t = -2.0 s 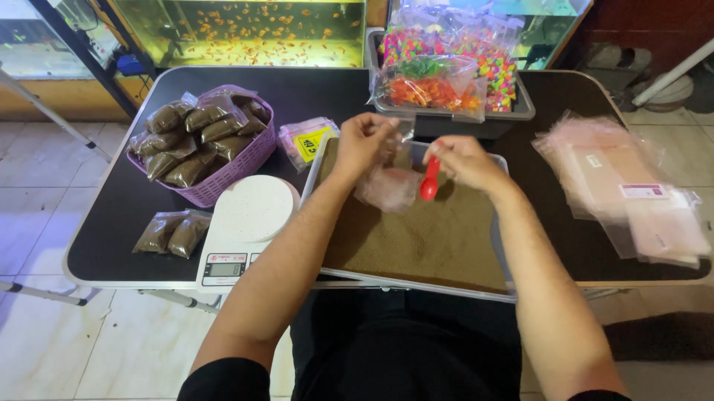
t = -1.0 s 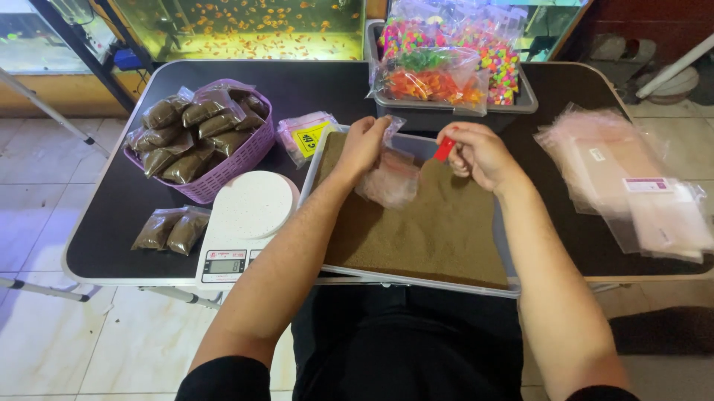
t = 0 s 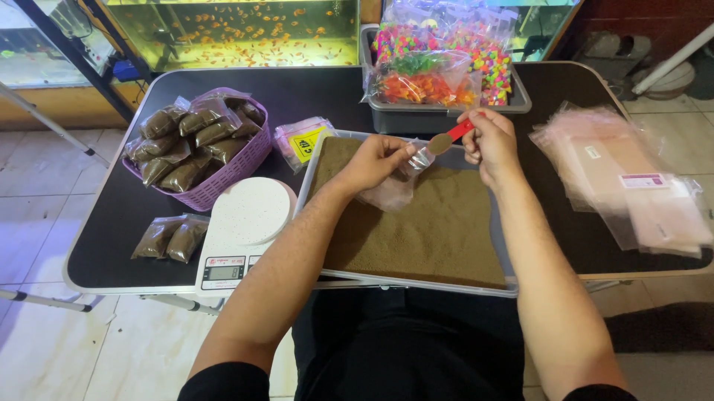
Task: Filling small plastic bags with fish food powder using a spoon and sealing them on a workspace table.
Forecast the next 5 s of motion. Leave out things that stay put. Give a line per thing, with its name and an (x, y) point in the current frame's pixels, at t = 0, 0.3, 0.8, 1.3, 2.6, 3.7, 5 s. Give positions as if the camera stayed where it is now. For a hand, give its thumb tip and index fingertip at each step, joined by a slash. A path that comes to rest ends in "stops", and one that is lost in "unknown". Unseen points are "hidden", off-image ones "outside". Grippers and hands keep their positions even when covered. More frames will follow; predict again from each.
red plastic measuring spoon: (452, 136) (444, 141) (435, 137) (460, 123) (425, 166) (442, 137) (416, 204)
small clear zip bag: (411, 164) (418, 167) (421, 167) (407, 157) (397, 150) (415, 168) (386, 129)
left hand: (420, 150)/(422, 157) (421, 152)/(424, 158) (419, 154)/(427, 151) (414, 148)/(411, 141) (400, 135)/(402, 142) (414, 155)/(418, 164) (381, 110)/(388, 120)
right hand: (472, 112)/(461, 116) (459, 119)/(447, 122) (452, 114)/(440, 119) (494, 97)/(481, 104) (427, 144)/(419, 149) (459, 117)/(447, 120) (401, 182)/(407, 195)

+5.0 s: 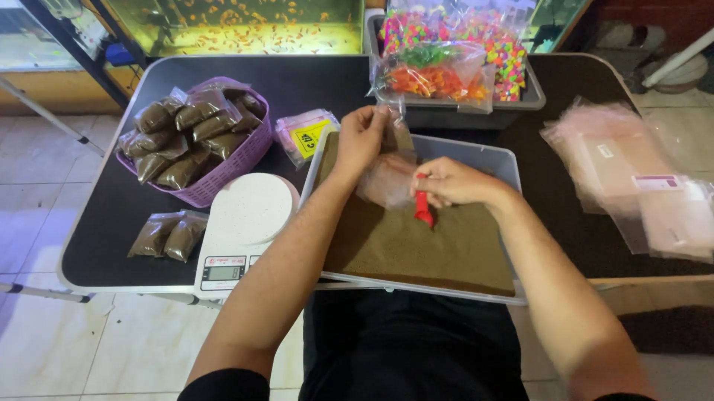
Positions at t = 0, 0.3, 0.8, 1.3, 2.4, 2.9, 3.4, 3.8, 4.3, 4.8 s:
red plastic measuring spoon: (423, 207) (415, 215) (450, 151) (463, 130) (446, 135) (470, 145) (398, 218) (406, 222) (456, 133) (457, 134)
small clear zip bag: (394, 128) (397, 129) (412, 143) (418, 165) (425, 168) (407, 151) (393, 133) (396, 136) (414, 160) (417, 165)
left hand: (389, 109)/(395, 118) (396, 113)/(395, 118) (408, 133)/(406, 132) (421, 154)/(417, 157) (426, 149)/(429, 153) (421, 142)/(409, 143) (395, 115)/(390, 119) (406, 118)/(403, 120) (419, 151)/(421, 150) (424, 155)/(426, 153)
right hand: (408, 185)/(413, 198) (410, 194)/(405, 202) (459, 125)/(448, 127) (493, 109)/(479, 111) (464, 115)/(453, 119) (498, 108)/(484, 119) (399, 196)/(390, 204) (400, 195)/(398, 209) (487, 111)/(472, 113) (490, 113)/(474, 115)

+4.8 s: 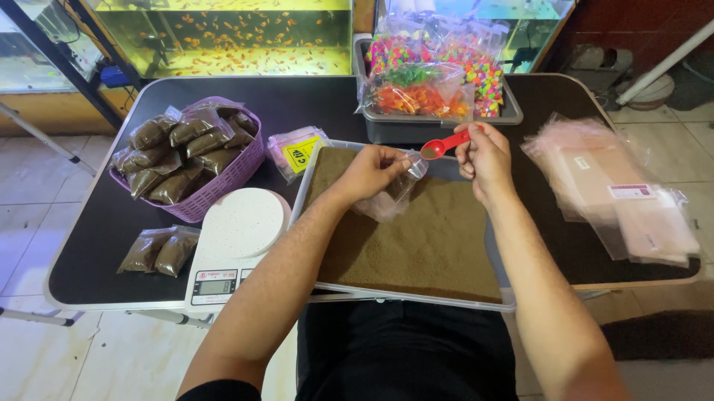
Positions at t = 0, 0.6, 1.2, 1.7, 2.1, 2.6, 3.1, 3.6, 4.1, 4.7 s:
red plastic measuring spoon: (443, 145) (437, 148) (447, 133) (376, 205) (391, 220) (398, 237) (436, 159) (451, 143) (445, 149) (442, 147)
small clear zip bag: (406, 175) (411, 176) (407, 161) (370, 134) (374, 137) (378, 139) (396, 158) (402, 171) (406, 179) (423, 171)
left hand: (412, 165)/(414, 164) (415, 168)/(417, 163) (415, 173)/(418, 151) (368, 119)/(368, 122) (369, 121)/(369, 130) (375, 120)/(378, 129) (397, 150)/(393, 144) (404, 155)/(403, 162) (413, 161)/(417, 167) (419, 202)/(425, 147)
right hand: (473, 125)/(458, 127) (462, 127)/(447, 130) (484, 116)/(465, 117) (390, 188)/(378, 192) (394, 200)/(387, 210) (392, 219)/(388, 232) (448, 135)/(436, 140) (479, 123)/(464, 126) (469, 128)/(456, 131) (467, 125)/(452, 128)

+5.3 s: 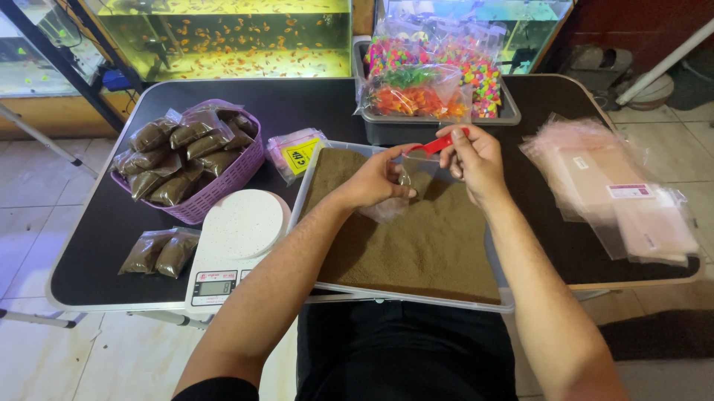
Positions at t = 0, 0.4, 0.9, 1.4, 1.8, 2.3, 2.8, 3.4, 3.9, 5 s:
red plastic measuring spoon: (436, 145) (440, 140) (407, 238) (437, 173) (445, 152) (439, 157) (442, 153) (437, 148) (442, 143) (428, 159)
small clear zip bag: (415, 176) (411, 170) (387, 153) (396, 164) (405, 181) (406, 188) (420, 179) (418, 175) (417, 169) (411, 173)
left hand: (411, 195)/(419, 148) (413, 188)/(416, 143) (387, 134)/(384, 141) (397, 149)/(400, 153) (414, 167)/(416, 170) (415, 167)/(419, 172) (414, 198)/(421, 153) (424, 196)/(427, 159) (422, 190)/(425, 163) (414, 192)/(421, 166)
right hand: (454, 126)/(440, 130) (475, 121)/(458, 126) (397, 225)/(397, 236) (444, 144)/(434, 151) (466, 129)/(455, 133) (457, 134)/(445, 139) (462, 130)/(448, 135) (456, 129)/(443, 131) (464, 124)/(452, 129) (446, 136)/(437, 148)

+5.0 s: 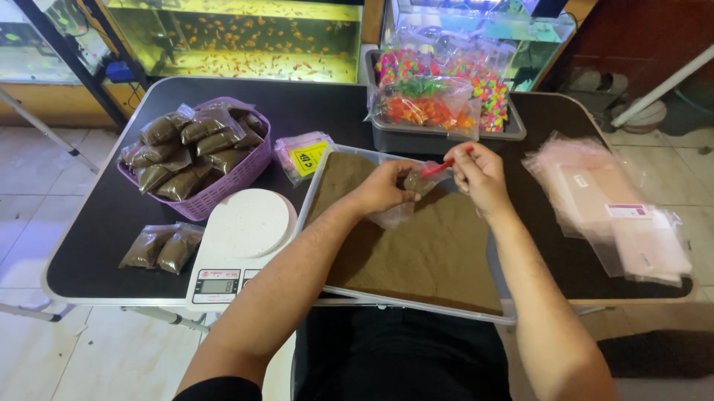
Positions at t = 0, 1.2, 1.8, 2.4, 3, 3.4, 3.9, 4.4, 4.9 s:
red plastic measuring spoon: (438, 168) (407, 236) (447, 169) (441, 153) (457, 156) (417, 241) (450, 175) (443, 150) (393, 247)
small clear zip bag: (419, 180) (393, 149) (407, 167) (413, 175) (399, 159) (391, 147) (408, 171) (408, 170) (388, 150)
left hand: (422, 199)/(430, 174) (420, 154)/(400, 135) (426, 173)/(416, 152) (434, 186)/(423, 163) (425, 159)/(410, 147) (417, 145)/(395, 132) (429, 176)/(411, 163) (429, 178)/(411, 164) (413, 149)/(392, 146)
right hand: (458, 146)/(448, 157) (403, 217)/(400, 231) (470, 145)/(455, 146) (470, 141)/(456, 140) (496, 139)/(475, 141) (409, 224)/(410, 238) (473, 149)/(460, 151) (475, 140)/(458, 140) (391, 235)/(382, 244)

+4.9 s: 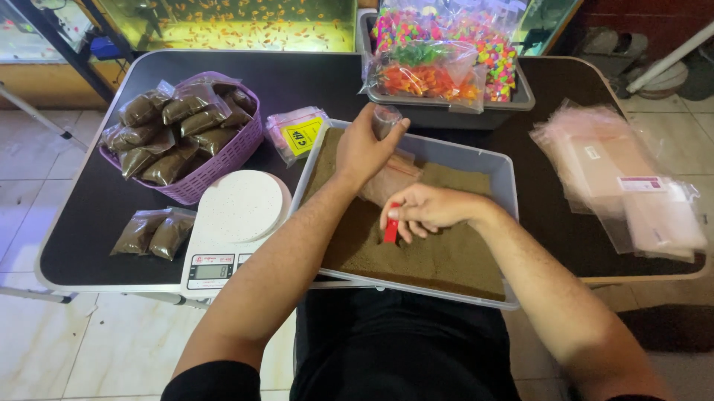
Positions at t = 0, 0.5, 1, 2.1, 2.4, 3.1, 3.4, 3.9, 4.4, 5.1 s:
red plastic measuring spoon: (392, 228) (446, 164) (454, 136) (410, 217) (405, 232) (456, 134) (449, 130) (445, 127) (434, 131) (431, 195)
small clear zip bag: (385, 124) (405, 142) (417, 157) (380, 122) (392, 129) (412, 153) (414, 152) (414, 150) (412, 148) (397, 147)
left hand: (411, 122)/(390, 119) (424, 149)/(410, 137) (439, 172)/(426, 154) (402, 107)/(394, 114) (422, 126)/(404, 123) (436, 167)/(423, 147) (435, 168)/(423, 150) (437, 163)/(422, 150) (440, 160)/(426, 142) (381, 106)/(424, 111)
right hand: (389, 215)/(380, 225) (455, 135)/(442, 144) (484, 114)/(469, 115) (407, 196)/(401, 208) (399, 215)/(400, 232) (493, 114)/(476, 113) (485, 113)/(468, 113) (479, 113)/(461, 114) (457, 125)/(439, 124) (435, 167)/(435, 155)

